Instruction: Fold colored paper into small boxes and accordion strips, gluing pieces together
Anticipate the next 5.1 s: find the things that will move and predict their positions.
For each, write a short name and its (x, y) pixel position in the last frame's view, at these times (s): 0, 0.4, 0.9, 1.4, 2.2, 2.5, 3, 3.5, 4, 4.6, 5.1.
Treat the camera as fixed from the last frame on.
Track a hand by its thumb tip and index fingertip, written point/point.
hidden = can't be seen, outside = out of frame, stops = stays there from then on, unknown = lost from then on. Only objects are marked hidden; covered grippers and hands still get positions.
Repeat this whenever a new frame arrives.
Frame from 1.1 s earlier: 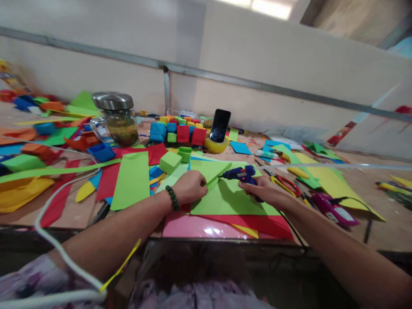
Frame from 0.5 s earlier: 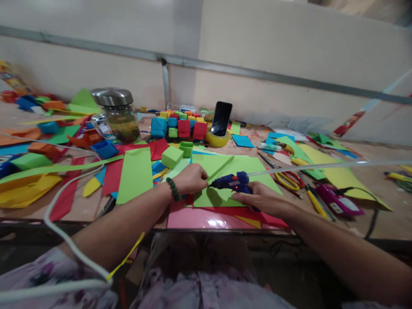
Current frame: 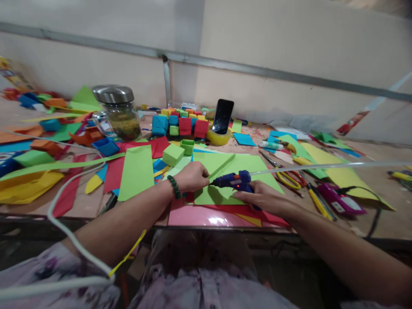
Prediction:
blue hot glue gun: (236, 180) (240, 176) (251, 163) (244, 169) (275, 150) (310, 147) (297, 157) (292, 160) (296, 166) stops
left hand: (203, 181)/(202, 186) (203, 182)/(203, 187) (204, 182)/(205, 186) (204, 182)/(204, 187) (204, 182)/(203, 188) (199, 171)/(206, 168) (200, 167)/(204, 166) (198, 172)/(203, 172) (195, 174)/(202, 173) (199, 175)/(205, 174) (210, 182)/(215, 177)
right hand: (231, 192)/(243, 199) (234, 187)/(249, 195) (245, 169)/(256, 178) (238, 180)/(253, 188) (265, 155)/(267, 166) (300, 154)/(306, 155) (308, 163)/(309, 159) (297, 165)/(299, 159) (294, 160)/(288, 154) (245, 165)/(238, 166) (247, 169)/(236, 165)

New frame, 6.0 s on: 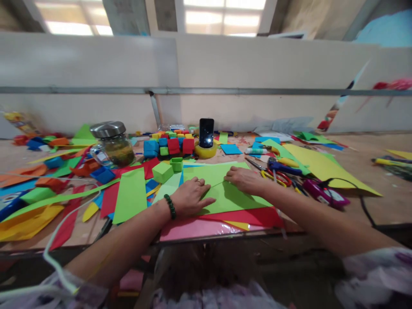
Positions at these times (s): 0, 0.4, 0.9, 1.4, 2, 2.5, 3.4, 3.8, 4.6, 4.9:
narrow folded green paper strip: (214, 181) (212, 183) (216, 181) (216, 183) (222, 167) (216, 181) (222, 167) (233, 154) (220, 172) (219, 172)
left hand: (215, 199)/(209, 191) (204, 198)/(199, 202) (213, 189)/(206, 191) (206, 189)/(199, 190) (221, 173)/(221, 177) (224, 175)/(228, 179) (226, 177)/(225, 179) (224, 177)/(226, 175) (225, 173)/(224, 180) (227, 175)/(222, 181)
right hand: (232, 182)/(226, 184) (236, 180)/(229, 182) (231, 183)/(224, 184) (229, 181)/(232, 176) (232, 164)/(230, 164) (220, 149)/(223, 158) (224, 156)/(226, 164) (232, 148)/(234, 157) (221, 159)/(222, 170) (221, 159)/(222, 170)

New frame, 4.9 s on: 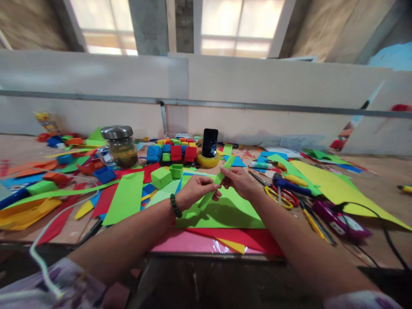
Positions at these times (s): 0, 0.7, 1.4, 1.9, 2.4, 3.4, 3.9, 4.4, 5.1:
blue hot glue gun: (283, 183) (283, 183) (283, 183) (283, 183) (283, 183) (284, 184) (316, 167) (279, 181) (220, 202)
narrow folded green paper strip: (217, 182) (219, 182) (222, 179) (221, 179) (217, 175) (198, 195) (202, 195) stops
left hand: (224, 186)/(220, 192) (220, 177)/(220, 185) (222, 182)/(225, 185) (223, 183)/(222, 186) (215, 180)/(216, 183) (187, 199)/(191, 201) (191, 204)/(197, 200) (191, 207)/(194, 210) (190, 210)/(192, 212)
right hand: (220, 169)/(221, 180) (220, 168)/(221, 182) (224, 168)/(225, 176) (224, 169)/(222, 173) (222, 173)/(224, 173) (291, 193)/(290, 185) (309, 171)/(318, 166) unknown

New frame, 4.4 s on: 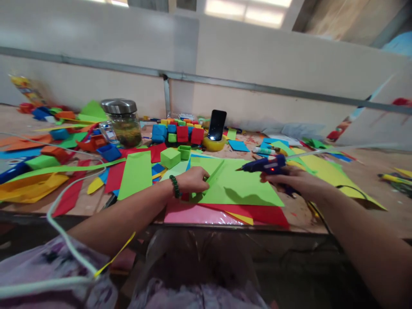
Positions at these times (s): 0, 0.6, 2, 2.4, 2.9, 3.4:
blue hot glue gun: (289, 164) (233, 183) (248, 162) (248, 160) (242, 170) (234, 184)

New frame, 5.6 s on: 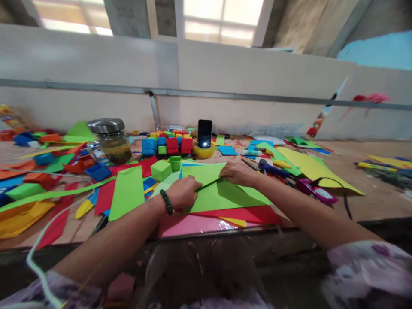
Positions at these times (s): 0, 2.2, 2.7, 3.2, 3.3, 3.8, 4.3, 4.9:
narrow folded green paper strip: (209, 181) (212, 171) (202, 184) (190, 177) (190, 171) (201, 162) (212, 177) (227, 142)
large light green paper sheet: (224, 191) (225, 193) (217, 196) (210, 194) (209, 193) (222, 198) (226, 198) (226, 198)
large red paper sheet: (248, 215) (248, 215) (259, 221) (255, 211) (254, 211) (267, 208) stops
left hand: (194, 192)/(199, 190) (208, 186)/(204, 184) (201, 185)/(193, 185) (190, 184)/(185, 181) (190, 178)/(187, 176) (204, 165)/(199, 164) (221, 175)/(210, 180) (219, 174)/(213, 179)
right hand: (225, 176)/(219, 179) (216, 162)/(212, 161) (221, 166)/(217, 168) (224, 167)/(218, 167) (223, 166)/(219, 166) (226, 197)/(216, 183) (221, 155)/(223, 160) (228, 134)/(231, 143)

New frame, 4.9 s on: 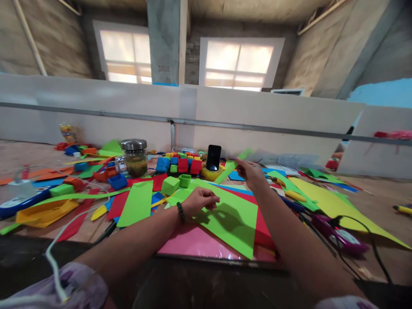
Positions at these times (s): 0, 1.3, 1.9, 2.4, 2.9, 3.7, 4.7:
narrow folded green paper strip: (232, 167) (214, 199) (219, 191) (223, 177) (201, 173) (213, 171) (223, 169)
left hand: (222, 195)/(217, 201) (223, 197)/(224, 203) (223, 195)/(224, 204) (211, 181)/(207, 184) (210, 180)/(209, 186) (214, 186)/(209, 191) (216, 192)/(217, 196)
right hand: (233, 159)/(236, 167) (223, 173)/(226, 179) (218, 178)/(225, 187) (230, 170)/(236, 178) (205, 194)/(207, 203) (214, 180)/(215, 186) (212, 183)/(218, 188)

